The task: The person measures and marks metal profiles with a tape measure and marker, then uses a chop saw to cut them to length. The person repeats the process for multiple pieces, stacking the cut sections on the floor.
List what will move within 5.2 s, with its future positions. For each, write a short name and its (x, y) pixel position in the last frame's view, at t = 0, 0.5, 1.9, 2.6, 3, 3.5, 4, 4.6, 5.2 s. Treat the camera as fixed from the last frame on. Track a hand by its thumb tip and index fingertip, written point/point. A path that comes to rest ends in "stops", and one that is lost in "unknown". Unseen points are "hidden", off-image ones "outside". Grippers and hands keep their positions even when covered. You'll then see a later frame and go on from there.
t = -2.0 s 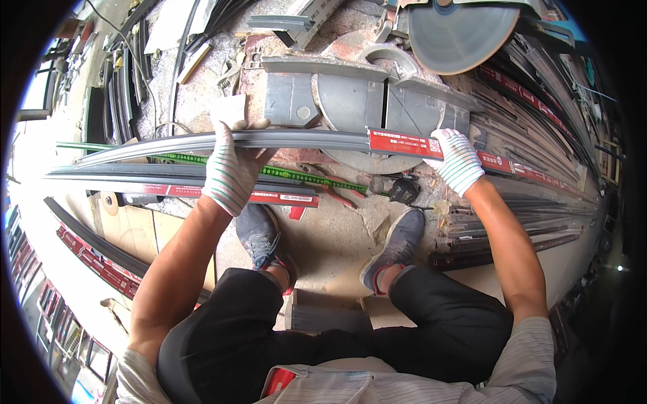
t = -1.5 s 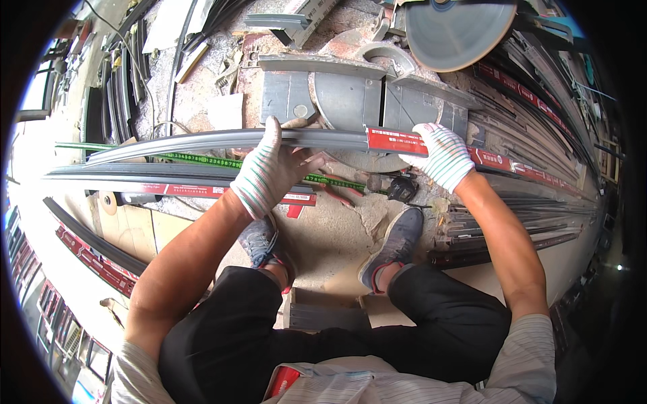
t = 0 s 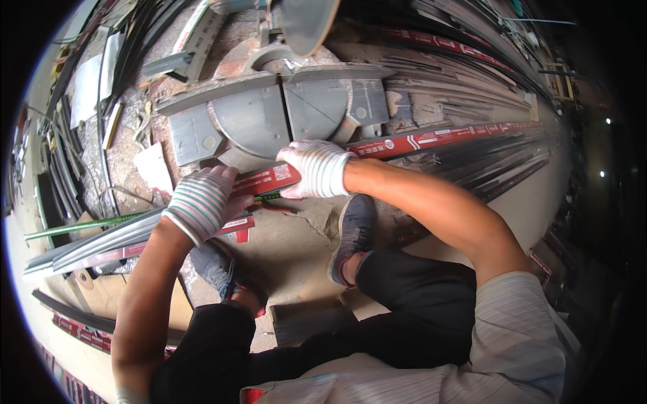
red-labelled metal profile: (389, 145) (344, 159) (336, 150) (314, 144) (321, 145) (326, 141) (294, 143) (296, 136) (303, 130)
long grey metal profile: (136, 229) (125, 231) (119, 237) (142, 209) (154, 206) (170, 191) hidden hidden hidden
left hand: (245, 199)/(232, 177) (225, 204)/(218, 180) (199, 207)/(192, 181) (85, 200)/(105, 184) (96, 196)/(123, 178) (119, 176)/(153, 153) (128, 172)/(159, 150) (134, 189)/(174, 159) (136, 188)/(171, 159)
right hand: (286, 193)/(285, 160) (344, 173)/(341, 147) (441, 142)/(434, 119) (397, 142)/(389, 122) (396, 146)/(390, 123) (396, 143)/(391, 120) (397, 137)/(395, 114) (412, 135)/(410, 109) (415, 132)/(415, 109)

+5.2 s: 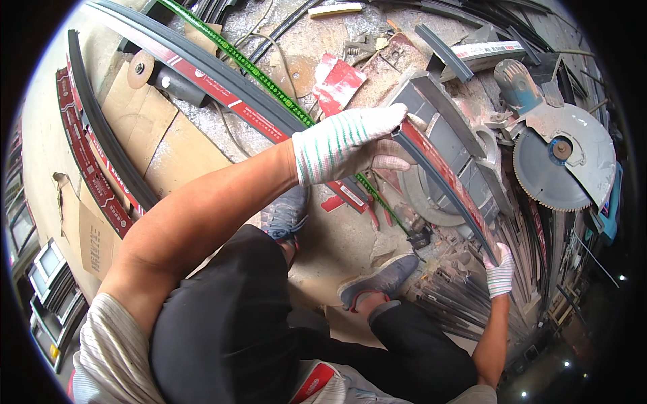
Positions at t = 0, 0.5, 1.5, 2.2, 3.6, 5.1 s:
red-labelled metal profile: (465, 202) (467, 202) (458, 197) (455, 197) (451, 206) (418, 153)
left hand: (400, 111)/(421, 126) (407, 105)/(418, 106) (396, 116)/(410, 115) (392, 114)/(407, 115) (385, 151)/(396, 137) (322, 80)/(314, 32)
right hand: (484, 256)/(496, 245) (484, 252)/(493, 245) (480, 250)/(488, 247) (478, 250)/(485, 247) (449, 219)/(457, 216) (452, 213)/(460, 211)

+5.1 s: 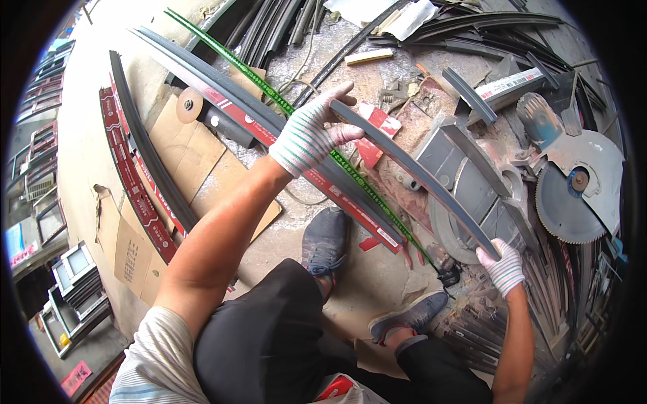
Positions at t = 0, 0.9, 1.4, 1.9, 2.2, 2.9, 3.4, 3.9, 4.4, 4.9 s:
red-labelled metal profile: (447, 198) (457, 214) (468, 209) (467, 211) (463, 206) (421, 147) (396, 116) (403, 116) (406, 112) (369, 85)
long grey metal profile: hidden hidden (563, 313) (564, 317) (559, 315) (546, 301) (529, 263) (522, 250) stops
left hand: (362, 134)/(352, 86) (415, 180)/(414, 164) (369, 117)/(361, 114) (369, 140)/(380, 122) (394, 152)/(416, 135) (282, 61)/(304, 49) (401, 141)/(418, 128) (386, 117)/(396, 106) (382, 108)/(395, 100) (390, 113)/(396, 101)
right hand: (479, 251)/(487, 249) (467, 244)/(473, 243) (458, 210)/(477, 197) (461, 215)/(475, 204) (448, 173)/(446, 171) (486, 220)/(494, 211) (446, 157)/(446, 157) (437, 173)/(450, 167) (485, 200)/(468, 205) (485, 201)/(472, 206)

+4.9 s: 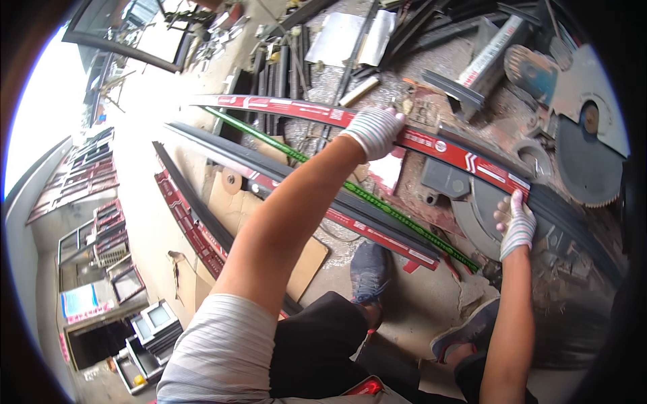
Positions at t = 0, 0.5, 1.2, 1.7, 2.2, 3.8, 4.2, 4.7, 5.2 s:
red-labelled metal profile: (364, 121) (373, 124) (390, 130) (372, 125) (351, 118) (370, 123) (372, 128) (377, 125) (380, 126)
long grey metal profile: (566, 224) (567, 227) (564, 219) (563, 214) (565, 222) (568, 229) (564, 216) (567, 222) (604, 265)
tape measure with green blade: hidden hidden hidden (494, 270) (497, 288) (517, 288) stops
chop saw head with teal handle: (588, 126) (588, 126) (588, 126) (588, 126) (588, 126) (588, 126) (588, 126) (601, 163) (608, 203)
left hand: (392, 138)/(394, 125) (425, 151)/(424, 140) (414, 144)/(415, 133) (415, 137)/(416, 133) (426, 141)/(425, 134) (432, 142)/(431, 135) (419, 142)/(417, 134) (420, 142)/(419, 136) (422, 145)/(423, 134)
right hand: (517, 188)/(507, 198) (517, 187)/(506, 198) (518, 202)/(507, 206) (488, 280)/(510, 263) (490, 297)/(499, 275) (467, 299)/(469, 288) (545, 272)/(545, 267) unknown

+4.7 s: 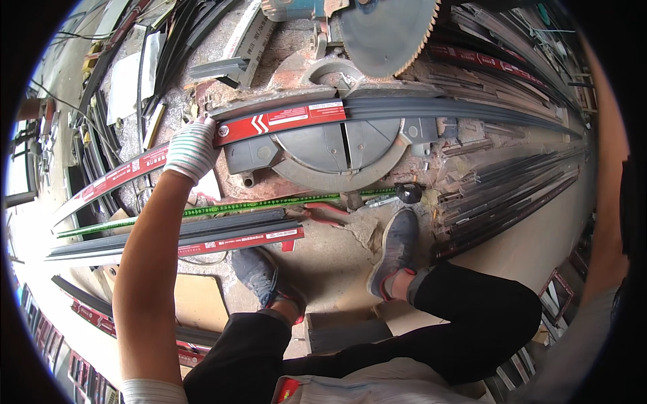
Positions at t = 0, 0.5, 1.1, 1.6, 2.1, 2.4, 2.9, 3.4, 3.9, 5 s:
long grey metal profile: (414, 106) (489, 117) hidden hidden hidden hidden hidden hidden hidden hidden
chop saw head with teal handle: (398, 37) (431, 51) (400, 105) (395, 108) (393, 110) (391, 111) (386, 114) (385, 121) (391, 111) (389, 110)

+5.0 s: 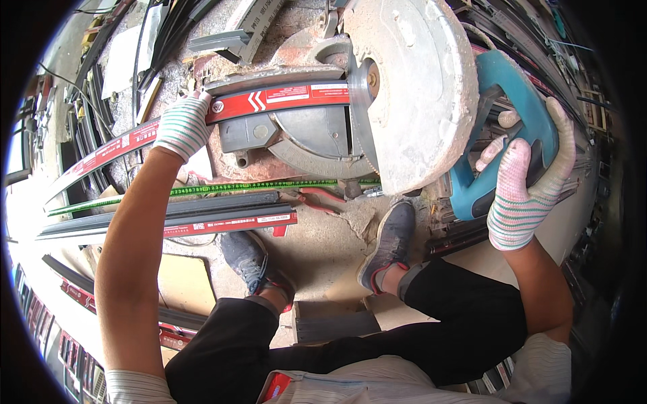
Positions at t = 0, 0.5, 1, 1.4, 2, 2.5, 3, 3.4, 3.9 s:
long grey metal profile: hidden hidden hidden hidden hidden hidden (561, 135) (552, 133) (531, 131)
chop saw head with teal handle: (417, 94) (416, 93) (419, 89) (418, 92) (413, 94) (411, 94) (406, 97) (403, 102) (398, 106)
right hand: (518, 139)/(551, 99) (520, 137)/(550, 95) (528, 123)/(547, 79) (520, 133)/(551, 92) (514, 140)/(545, 99) (503, 150)/(547, 114) (492, 158)/(540, 123) (485, 165)/(532, 133) (464, 179)/(518, 150)

